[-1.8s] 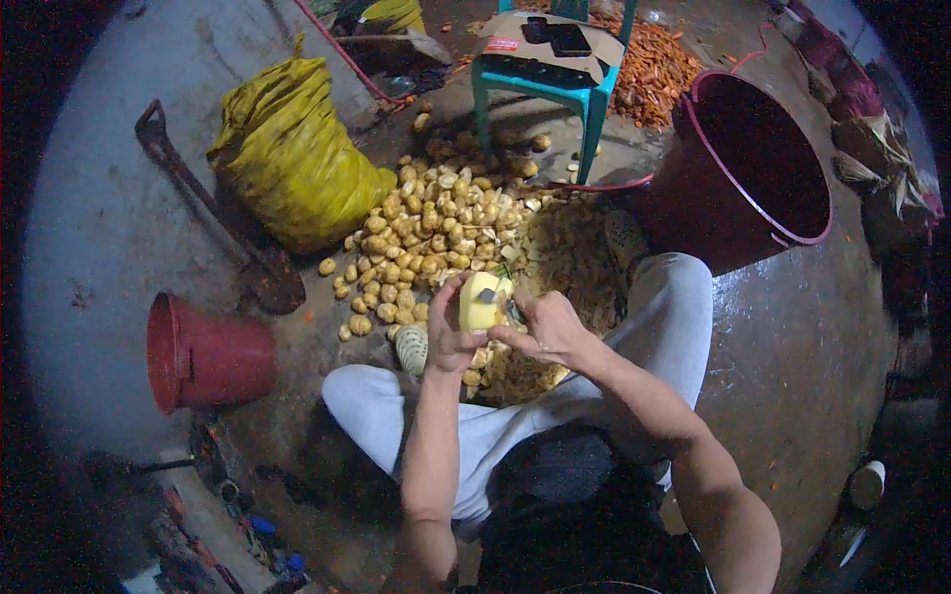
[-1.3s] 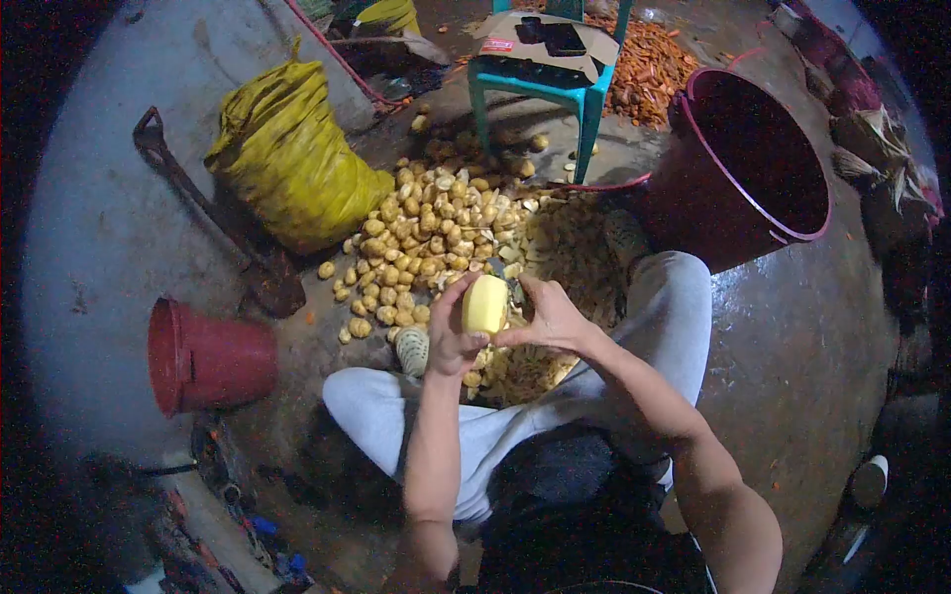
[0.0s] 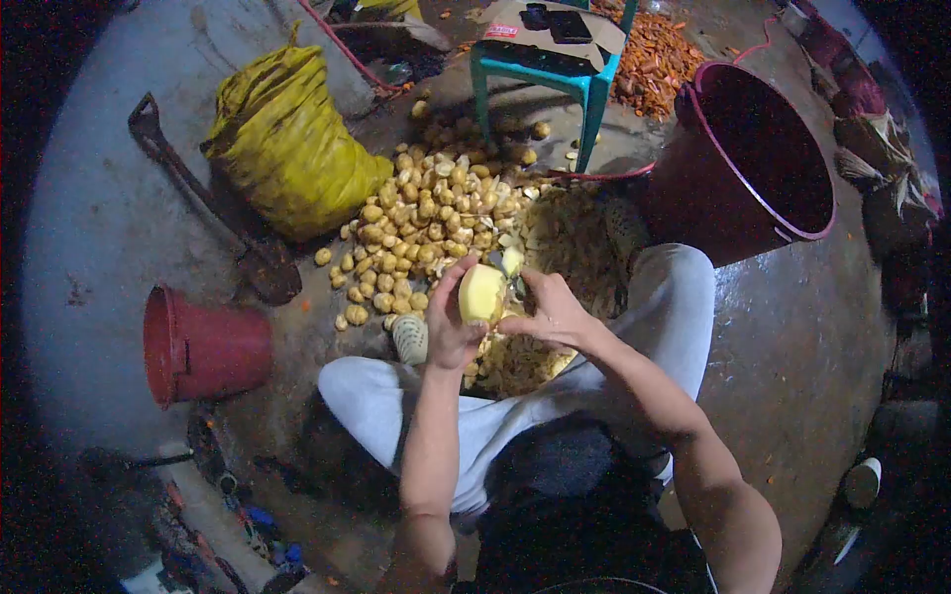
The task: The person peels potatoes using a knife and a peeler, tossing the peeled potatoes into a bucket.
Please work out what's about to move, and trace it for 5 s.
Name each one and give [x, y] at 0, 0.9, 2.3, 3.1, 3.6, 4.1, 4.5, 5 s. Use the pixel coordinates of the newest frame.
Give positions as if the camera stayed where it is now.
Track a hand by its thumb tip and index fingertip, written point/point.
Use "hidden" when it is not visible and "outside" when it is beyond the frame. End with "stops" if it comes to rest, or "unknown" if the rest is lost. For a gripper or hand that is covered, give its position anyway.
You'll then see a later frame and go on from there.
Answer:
pale yellow peeled potato: [480, 294] [480, 288] [485, 291] [497, 305] [492, 302] [492, 309] [483, 292] [490, 304]
knife with yellow-green handle: [514, 282] [500, 313] [511, 283] [514, 276] [513, 274] [512, 283] [506, 313] [509, 273]
left hand: [487, 327]/[472, 259] [490, 330]/[466, 258] [480, 316]/[470, 258] [485, 341]/[497, 268] [488, 340]/[484, 265] [488, 353]/[488, 268] [492, 329]/[467, 262] [487, 347]/[484, 265]
right hand: [493, 329]/[517, 283] [491, 329]/[512, 306] [492, 316]/[512, 297] [496, 346]/[522, 297] [495, 343]/[524, 290] [495, 356]/[522, 301] [491, 334]/[525, 311] [497, 350]/[514, 282]

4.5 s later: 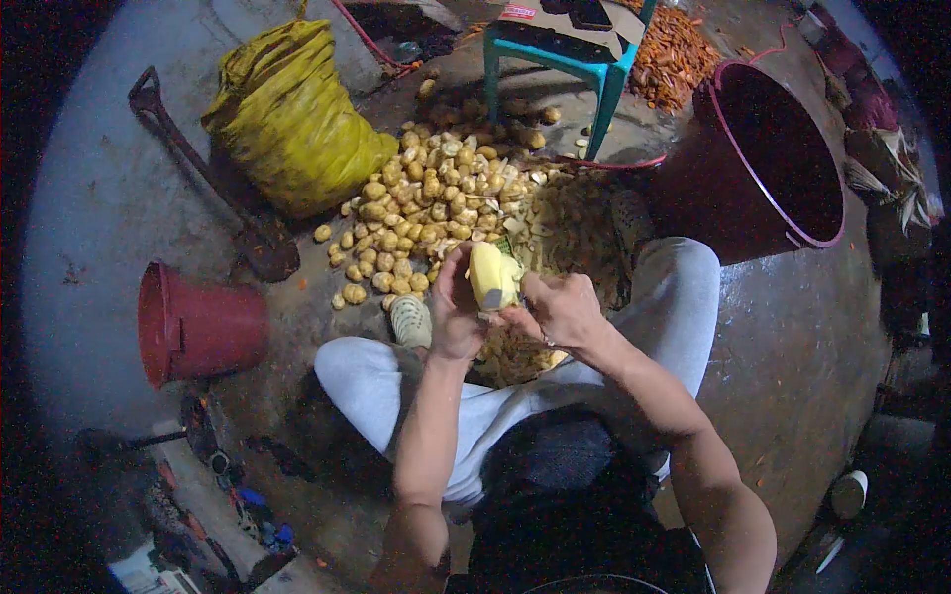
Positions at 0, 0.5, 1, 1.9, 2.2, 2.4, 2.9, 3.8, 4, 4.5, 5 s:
pale yellow peeled potato: [492, 276] [499, 290] [500, 303] [489, 284] [492, 277] [493, 279] [502, 292] [491, 274] [493, 281] [491, 280] [493, 272]
knife with yellow-green handle: [514, 300] [519, 257] [519, 265] [512, 303] [512, 305] [514, 304] [523, 265] [520, 276] [523, 258] [518, 273] [522, 260]
left hand: [500, 316]/[475, 244] [495, 335]/[494, 249] [494, 348]/[498, 258] [499, 333]/[473, 248] [501, 325]/[478, 247] [483, 302]/[476, 248] [495, 330]/[495, 251] [497, 310]/[479, 240] [492, 316]/[488, 245] [497, 319]/[481, 245] [482, 291]/[469, 252]
right hand: [497, 321]/[533, 298] [503, 338]/[523, 267] [504, 343]/[527, 280] [498, 333]/[526, 301] [503, 322]/[533, 303] [505, 322]/[527, 299] [505, 341]/[523, 279] [501, 307]/[520, 286] [501, 323]/[531, 276] [496, 317]/[527, 286] [512, 283]/[534, 286]

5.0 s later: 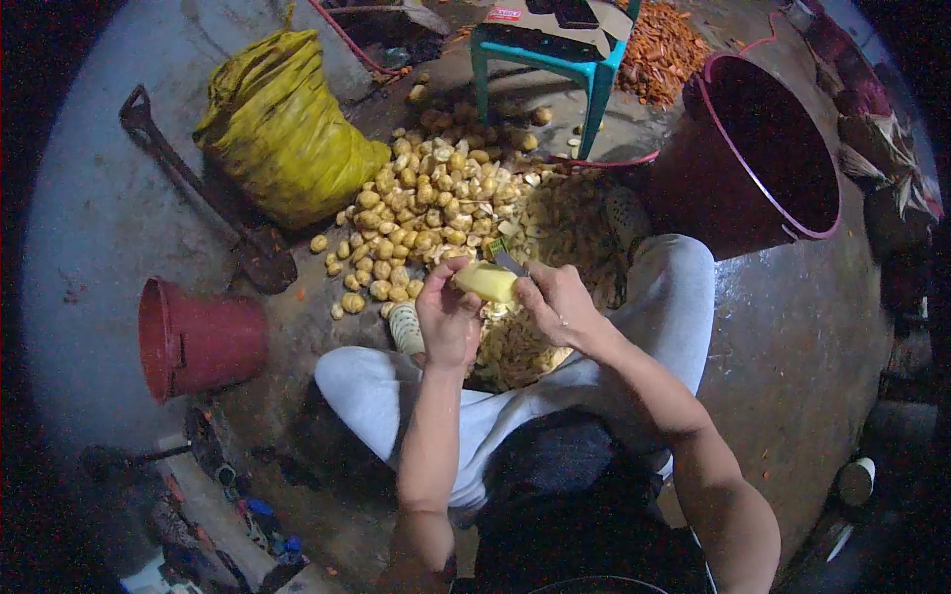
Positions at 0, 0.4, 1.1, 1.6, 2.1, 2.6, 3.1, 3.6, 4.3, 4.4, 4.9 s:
pale yellow peeled potato: [486, 282] [488, 283] [453, 273] [434, 274] [411, 280] [404, 271] [400, 294] [480, 300] [496, 303] [484, 298] [482, 307]
knife with yellow-green handle: [516, 267] [521, 272] [512, 253] [530, 236] [509, 249] [500, 236] [538, 192] [531, 229] [542, 213] [557, 203] [572, 180]
green vegetable peeler: [492, 247] [492, 247] [492, 247] [492, 247] [492, 247] [487, 239] [538, 215] [500, 281] [517, 277] [521, 244] [533, 227]
left hand: [476, 302]/[462, 262] [491, 305]/[462, 277] [426, 274]/[447, 254] [430, 270]/[423, 251] [385, 268]/[407, 258] [378, 262]/[399, 253] [383, 286]/[395, 265] [476, 325]/[463, 273] [499, 329]/[484, 276] [491, 323]/[474, 271] [475, 340]/[487, 273]
right hand: [506, 292]/[529, 293] [502, 296]/[533, 292] [525, 253]/[539, 289] [524, 248]/[534, 246] [507, 271]/[511, 253] [499, 264]/[501, 237] [524, 217]/[537, 208] [506, 280]/[508, 247] [521, 269]/[522, 229] [529, 232]/[543, 186] [535, 227]/[541, 195]

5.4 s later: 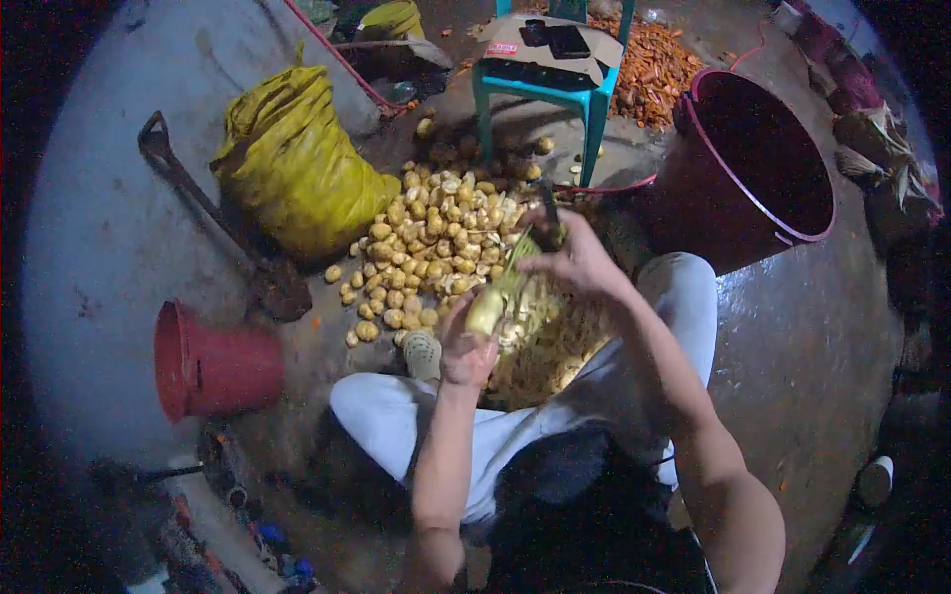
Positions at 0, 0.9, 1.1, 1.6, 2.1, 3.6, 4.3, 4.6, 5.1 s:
knife with yellow-green handle: [553, 220] [565, 210] [548, 236] [549, 227] [565, 207] [542, 240] [568, 207] [564, 211] [551, 237]
green vegetable peeler: [514, 267] [523, 256] [508, 289] [509, 279] [523, 257] [504, 290] [525, 250] [524, 253] [506, 291]
right hand: [518, 268]/[527, 228] [530, 257]/[535, 220] [514, 291]/[516, 249] [513, 282]/[517, 244] [527, 258]/[533, 220] [510, 290]/[510, 250] [529, 243]/[538, 210] [526, 258]/[533, 222] [514, 291]/[518, 246]

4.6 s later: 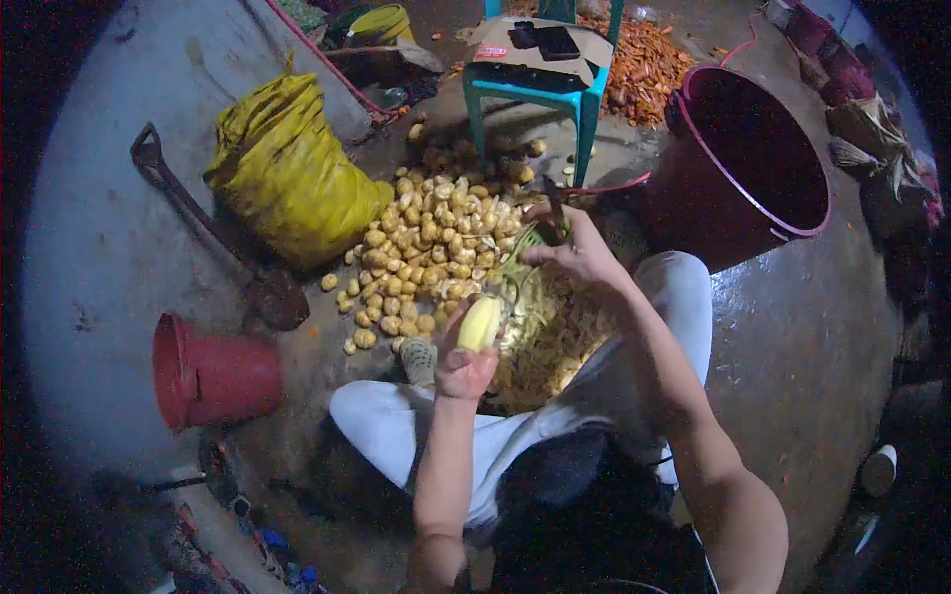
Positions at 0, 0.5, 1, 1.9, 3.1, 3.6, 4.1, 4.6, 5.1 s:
pale yellow peeled potato: [478, 325] [478, 323] [475, 317] [475, 313] [490, 316] [471, 310] [490, 309] hidden hidden
knife with yellow-green handle: [557, 214] [545, 241] [562, 211] [560, 205] [564, 215] [570, 212] [603, 212] [664, 249] [643, 234]
green vegetable peeler: [519, 257] [501, 296] [523, 260] [517, 257] [522, 261] [531, 254] [563, 248] [654, 302] [612, 282]
left hand: [471, 357]/[473, 295] [465, 351]/[476, 295] [481, 326]/[474, 298] [457, 315]/[465, 299] [476, 335]/[474, 309] [447, 307]/[477, 301] [476, 304]/[487, 298] [598, 236]/[605, 236] [528, 294]/[535, 299]
right hand: [521, 262]/[526, 226] [510, 296]/[512, 251] [530, 251]/[536, 215] [526, 247]/[534, 215] [525, 245]/[531, 220] [546, 238]/[552, 212] [574, 231]/[579, 201] [645, 292]/[627, 264] [620, 256]/[622, 233]

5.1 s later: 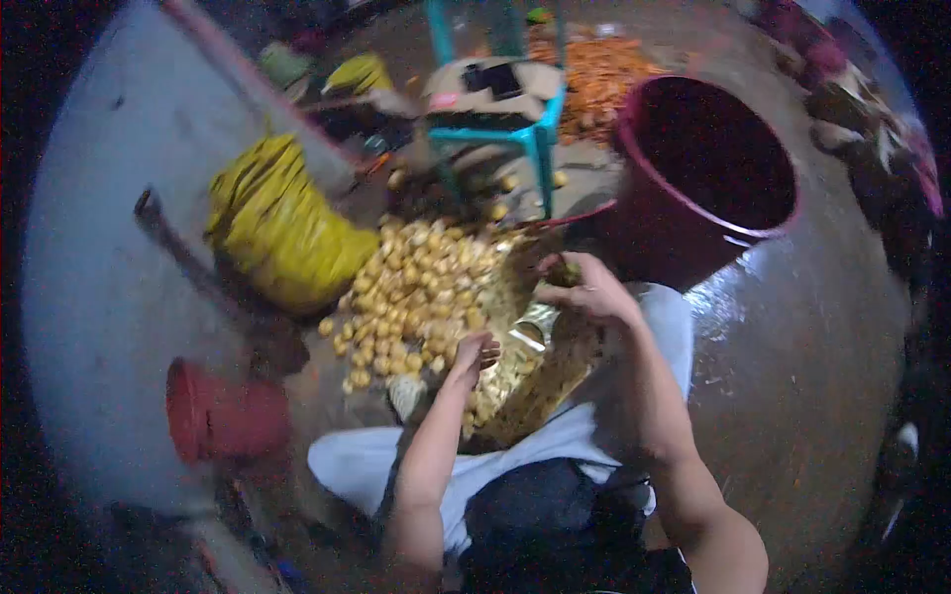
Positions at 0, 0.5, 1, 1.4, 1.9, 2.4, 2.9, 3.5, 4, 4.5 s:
knife with yellow-green handle: [566, 269] [522, 289] [510, 296] [502, 301] [493, 307] [431, 306] [458, 299] [442, 328] [457, 306] [435, 318]
green vegetable peeler: [538, 319] [523, 325] [501, 330] [452, 320] [498, 334] [440, 334] [468, 343] [443, 358] [460, 348] [461, 341]
brown-skinned potato: [358, 379] [358, 379] [358, 379] [360, 376] [384, 341] [405, 311] [412, 335] [408, 333] [403, 331] [389, 335]
left hand: [486, 332]/[496, 336] [431, 386]/[433, 389] [380, 378]/[369, 381] [370, 374]/[353, 376] [387, 345]/[388, 338] [424, 321]/[406, 296] [426, 353]/[409, 320] [414, 344]/[401, 321] [399, 355]/[395, 318] [394, 343]/[386, 323]
right hand: [543, 294]/[546, 271] [528, 300]/[519, 286] [505, 302]/[503, 295] [453, 307]/[454, 296] [500, 317]/[493, 309] [452, 312]/[437, 294] [478, 318]/[474, 304] [454, 343]/[442, 319] [469, 327]/[472, 314] [447, 328]/[456, 322]

